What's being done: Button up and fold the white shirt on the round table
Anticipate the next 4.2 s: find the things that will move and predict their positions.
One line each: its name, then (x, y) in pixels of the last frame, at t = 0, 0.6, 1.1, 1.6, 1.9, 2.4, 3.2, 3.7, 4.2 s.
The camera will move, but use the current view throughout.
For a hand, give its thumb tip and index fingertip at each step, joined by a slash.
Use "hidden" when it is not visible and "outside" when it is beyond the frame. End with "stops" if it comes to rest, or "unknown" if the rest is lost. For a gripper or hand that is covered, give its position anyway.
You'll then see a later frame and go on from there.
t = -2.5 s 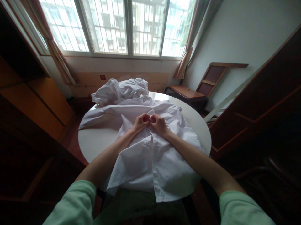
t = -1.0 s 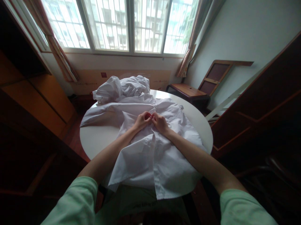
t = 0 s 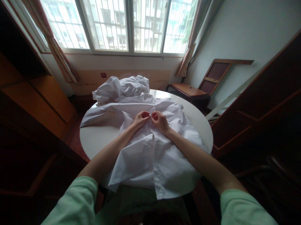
left hand: (151, 118)/(149, 116) (151, 118)/(150, 116) (148, 118)/(149, 117) (150, 117)/(148, 117) (151, 117)/(149, 117) (143, 127)/(142, 127) (151, 121)/(149, 124) (148, 165)/(149, 158) (142, 159)/(144, 160)
right hand: (152, 118)/(151, 116) (153, 119)/(152, 116) (153, 119)/(153, 117) (151, 118)/(154, 117) (152, 117)/(154, 116) (155, 120)/(156, 118) (156, 116)/(155, 115) (155, 160)/(161, 157) (158, 181)/(158, 172)

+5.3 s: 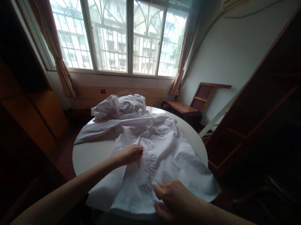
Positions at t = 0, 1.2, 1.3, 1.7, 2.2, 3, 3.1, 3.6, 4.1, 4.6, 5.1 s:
left hand: (141, 153)/(140, 155) (145, 143)/(147, 138) (146, 144)/(147, 137) (147, 142)/(149, 135) (148, 145)/(150, 146) (149, 143)/(148, 144) stops
right hand: (158, 201)/(160, 199) (146, 146)/(151, 142) (145, 146)/(151, 142) (150, 144)/(152, 143) (152, 145)/(153, 146) (152, 143)/(151, 144) (152, 143)/(151, 144) (152, 143)/(151, 144) (150, 140)/(151, 143) (150, 143)/(151, 144) (151, 144)/(150, 146)

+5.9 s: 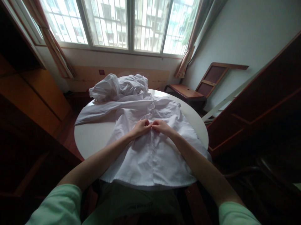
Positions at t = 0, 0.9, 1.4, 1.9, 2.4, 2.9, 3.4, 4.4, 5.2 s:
right hand: (151, 127)/(153, 128) (152, 126)/(151, 127) (150, 127)/(151, 129) (150, 127)/(153, 129) (150, 126)/(152, 127) (151, 125)/(153, 127) (150, 125)/(153, 127) (149, 124)/(151, 126) (151, 144)/(152, 139)

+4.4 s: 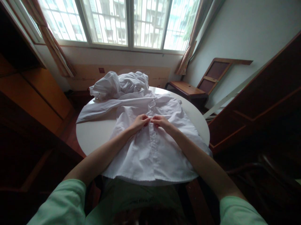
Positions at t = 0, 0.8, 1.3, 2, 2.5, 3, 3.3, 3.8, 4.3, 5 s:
left hand: (152, 119)/(149, 121) (153, 129)/(150, 131) (153, 142)/(155, 141) (155, 137)/(153, 137) (157, 139)/(153, 136) (157, 138)/(152, 134) stops
right hand: (150, 121)/(152, 123) (152, 141)/(153, 136) (156, 140)/(153, 133) (155, 138)/(152, 131) (155, 136)/(154, 129) (156, 139)/(154, 130) (155, 139)/(154, 131) (157, 136)/(155, 128) stops

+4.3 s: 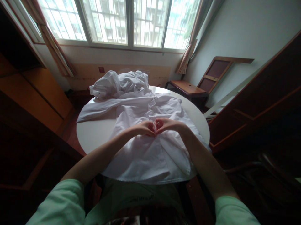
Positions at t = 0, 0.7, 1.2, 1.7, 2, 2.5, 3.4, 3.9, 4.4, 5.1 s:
left hand: (157, 136)/(154, 134) (157, 137)/(153, 132) (157, 136)/(152, 132) (157, 137)/(154, 133) (157, 136)/(152, 130) (156, 129)/(154, 126) (157, 130)/(156, 127) (158, 132)/(154, 127) (157, 132)/(155, 128) (158, 133)/(157, 129)
right hand: (156, 134)/(155, 127) (156, 133)/(155, 126) (157, 134)/(155, 129) (157, 135)/(157, 132) (157, 134)/(158, 134) (156, 130)/(157, 126) (159, 132)/(159, 131) (159, 129)/(153, 128) (157, 130)/(158, 131) (158, 131)/(157, 131)

